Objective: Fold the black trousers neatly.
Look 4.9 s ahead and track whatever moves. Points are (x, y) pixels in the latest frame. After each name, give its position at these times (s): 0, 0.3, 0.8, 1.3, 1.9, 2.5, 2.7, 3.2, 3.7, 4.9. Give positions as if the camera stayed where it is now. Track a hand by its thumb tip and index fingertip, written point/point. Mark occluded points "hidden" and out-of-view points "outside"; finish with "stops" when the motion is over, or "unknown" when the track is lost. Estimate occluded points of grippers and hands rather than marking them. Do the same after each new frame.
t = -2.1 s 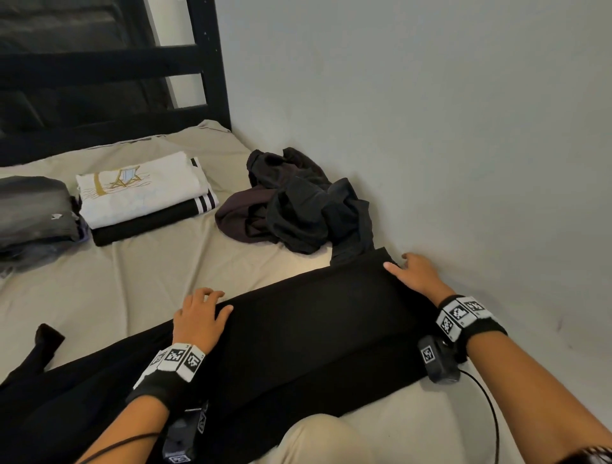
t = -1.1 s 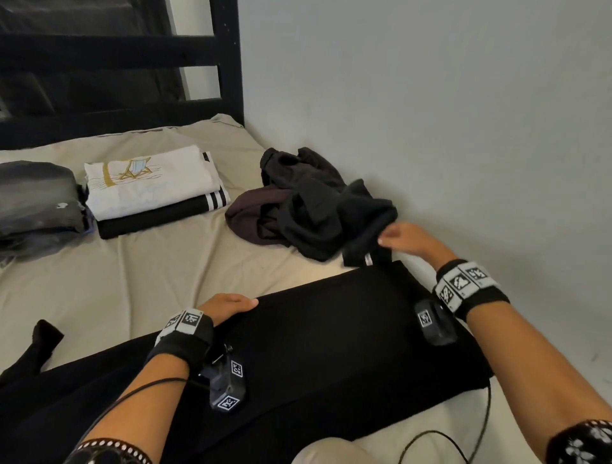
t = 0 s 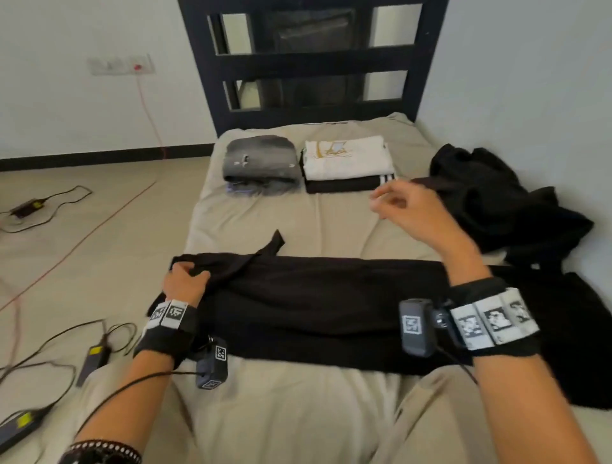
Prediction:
black trousers: (373, 311) (372, 304) (310, 310) (311, 307) (324, 308) (286, 303) (300, 318) (288, 299) (310, 304) (333, 305)
left hand: (207, 274)/(191, 270) (182, 287)/(161, 292) (187, 253)/(186, 261) (175, 239)/(169, 232) (196, 265)/(184, 242) (223, 272)/(227, 267) (222, 275)/(229, 271) (215, 274)/(227, 275) (214, 270)/(218, 261) (288, 254)/(293, 243)
right hand: (371, 205)/(371, 201) (273, 303)/(273, 301) (301, 265)/(304, 260) (303, 277)/(312, 278) (337, 248)/(339, 246) (280, 236)/(288, 232) (268, 246)/(280, 240) (330, 189)/(327, 179) (350, 290)/(360, 272) (486, 266)/(469, 259)

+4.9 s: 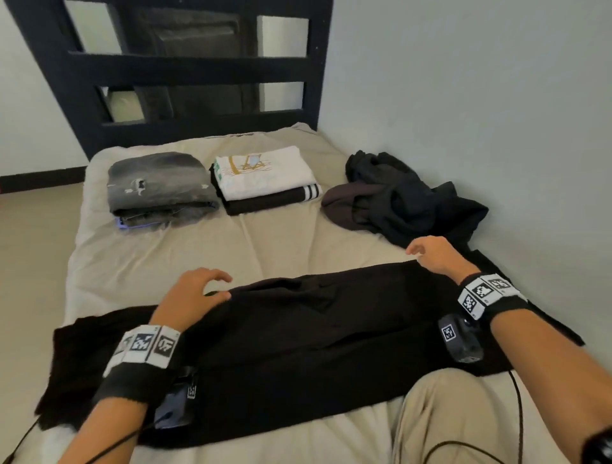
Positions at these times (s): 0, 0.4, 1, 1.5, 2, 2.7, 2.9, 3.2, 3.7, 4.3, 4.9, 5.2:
black trousers: (296, 344) (312, 337) (330, 336) (346, 331) (350, 332) (343, 333) (335, 329) (334, 337) (318, 333) (269, 356) (298, 345) (295, 348)
left hand: (228, 297)/(232, 283) (248, 286)/(247, 296) (317, 303)/(310, 286) (360, 364)/(324, 296) (361, 365)/(326, 298) (350, 370)/(323, 297) (349, 370)/(326, 298) (350, 371)/(328, 300) (93, 355)/(31, 375) (60, 355)/(99, 353) (90, 372)/(55, 375) (66, 367)/(73, 365)
right hand: (423, 261)/(407, 257) (458, 267)/(451, 261) (497, 306)/(491, 271) (538, 316)/(569, 321) (545, 327)/(567, 336) (474, 271)/(486, 269) (482, 269)/(488, 259) (460, 259)/(468, 243) (285, 209)/(284, 209) outside/(88, 383) (133, 349)/(156, 327) (142, 343)/(162, 324)

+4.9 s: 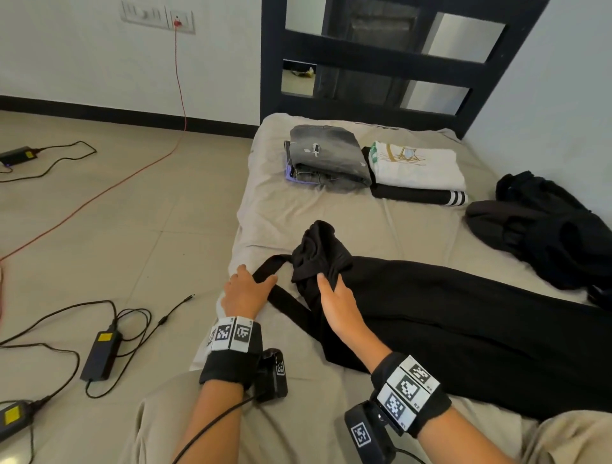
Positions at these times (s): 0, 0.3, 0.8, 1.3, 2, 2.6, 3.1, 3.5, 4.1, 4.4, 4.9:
black trousers: (454, 327) (455, 327) (455, 329) (447, 331) (447, 329) (450, 329) (452, 332) (448, 331) (449, 314) (445, 319) (446, 326)
left hand: (272, 277)/(245, 270) (266, 266)/(271, 266) (306, 274)/(311, 274) (285, 276)/(285, 266) (277, 281)/(253, 266) (265, 280)/(243, 244) (313, 320)/(310, 312) (305, 322)/(304, 319) (302, 318)/(304, 258) (297, 320)/(289, 252) (409, 269)/(390, 259)
right hand: (320, 272)/(327, 264) (325, 270)/(331, 263) (309, 274)/(304, 267) (300, 318)/(302, 266) (323, 320)/(325, 292) (338, 335)/(316, 289) (344, 350)/(348, 346) (341, 356)/(347, 339) (370, 342)/(352, 275) (394, 349)/(382, 274) (598, 269)/(605, 273)

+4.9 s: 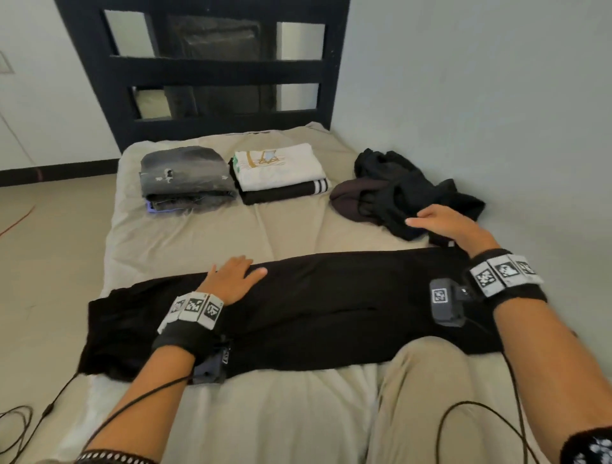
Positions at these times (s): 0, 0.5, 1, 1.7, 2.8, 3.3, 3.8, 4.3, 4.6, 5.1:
black trousers: (311, 308) (316, 306) (321, 307) (282, 320) (259, 318) (253, 318) (256, 321) (261, 320) (252, 320) (259, 320)
left hand: (262, 270)/(253, 263) (353, 300)/(343, 280) (352, 295)/(343, 289) (307, 219)/(322, 245) (246, 268)/(233, 275) (239, 268)/(238, 260) (229, 356)/(239, 290) (261, 338)/(269, 281) (211, 360)/(234, 293) (250, 355)/(242, 288)
right hand: (404, 222)/(416, 222) (498, 312)/(542, 322) (508, 309)/(538, 319) (339, 244)/(336, 237) (279, 302)/(276, 277) (252, 315)/(252, 259) (265, 357)/(257, 283) (307, 343)/(296, 275) (358, 335)/(347, 270) (301, 353)/(293, 281)

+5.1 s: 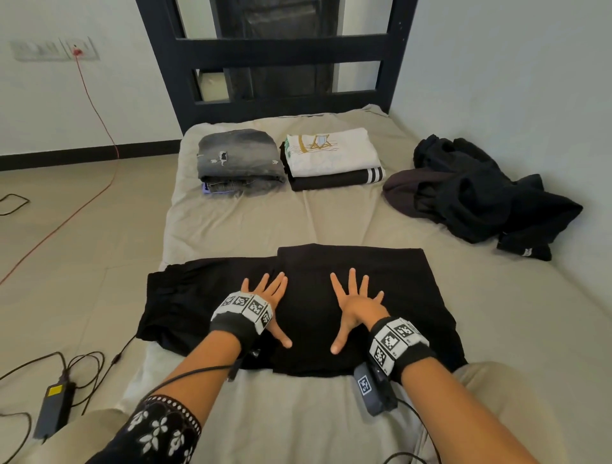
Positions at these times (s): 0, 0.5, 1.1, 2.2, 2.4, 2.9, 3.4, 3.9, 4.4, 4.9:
black trousers: (298, 311) (300, 312) (288, 313) (228, 310) (226, 309) (217, 315) (225, 318) stops
left hand: (286, 345)/(283, 277) (324, 304)/(306, 272) (287, 281)/(287, 275) (162, 286)/(163, 276) (167, 292)/(149, 289) (174, 382)/(169, 352) (152, 366)/(154, 361) (160, 361)/(149, 352) (148, 363)/(139, 358) (149, 361)/(142, 357)
right hand: (338, 352)/(336, 276) (374, 287)/(402, 262) (372, 262)/(376, 261) (198, 330)/(216, 293) (171, 360)/(184, 307) (254, 377)/(275, 338) (292, 338)/(292, 333) (296, 350)/(298, 340) (289, 357)/(294, 349) (286, 362)/(287, 347)

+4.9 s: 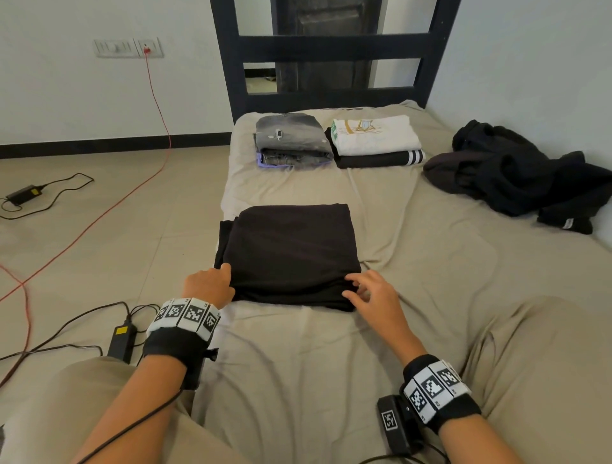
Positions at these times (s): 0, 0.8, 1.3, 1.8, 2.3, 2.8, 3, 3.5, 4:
left hand: (227, 282)/(222, 279) (222, 287)/(216, 282) (220, 287)/(219, 281) (218, 289)/(217, 282) (220, 293)/(221, 287) (345, 265)/(352, 266) (350, 253)/(362, 253) (335, 238)/(344, 231) (276, 213)/(269, 200)
right hand: (344, 292)/(344, 281) (361, 284)/(356, 278) (358, 288)/(359, 285) (369, 289)/(362, 284) (358, 300)/(355, 301) (358, 303)/(358, 292) (351, 298)/(356, 298) (352, 310)/(362, 314) (359, 286)/(362, 284)

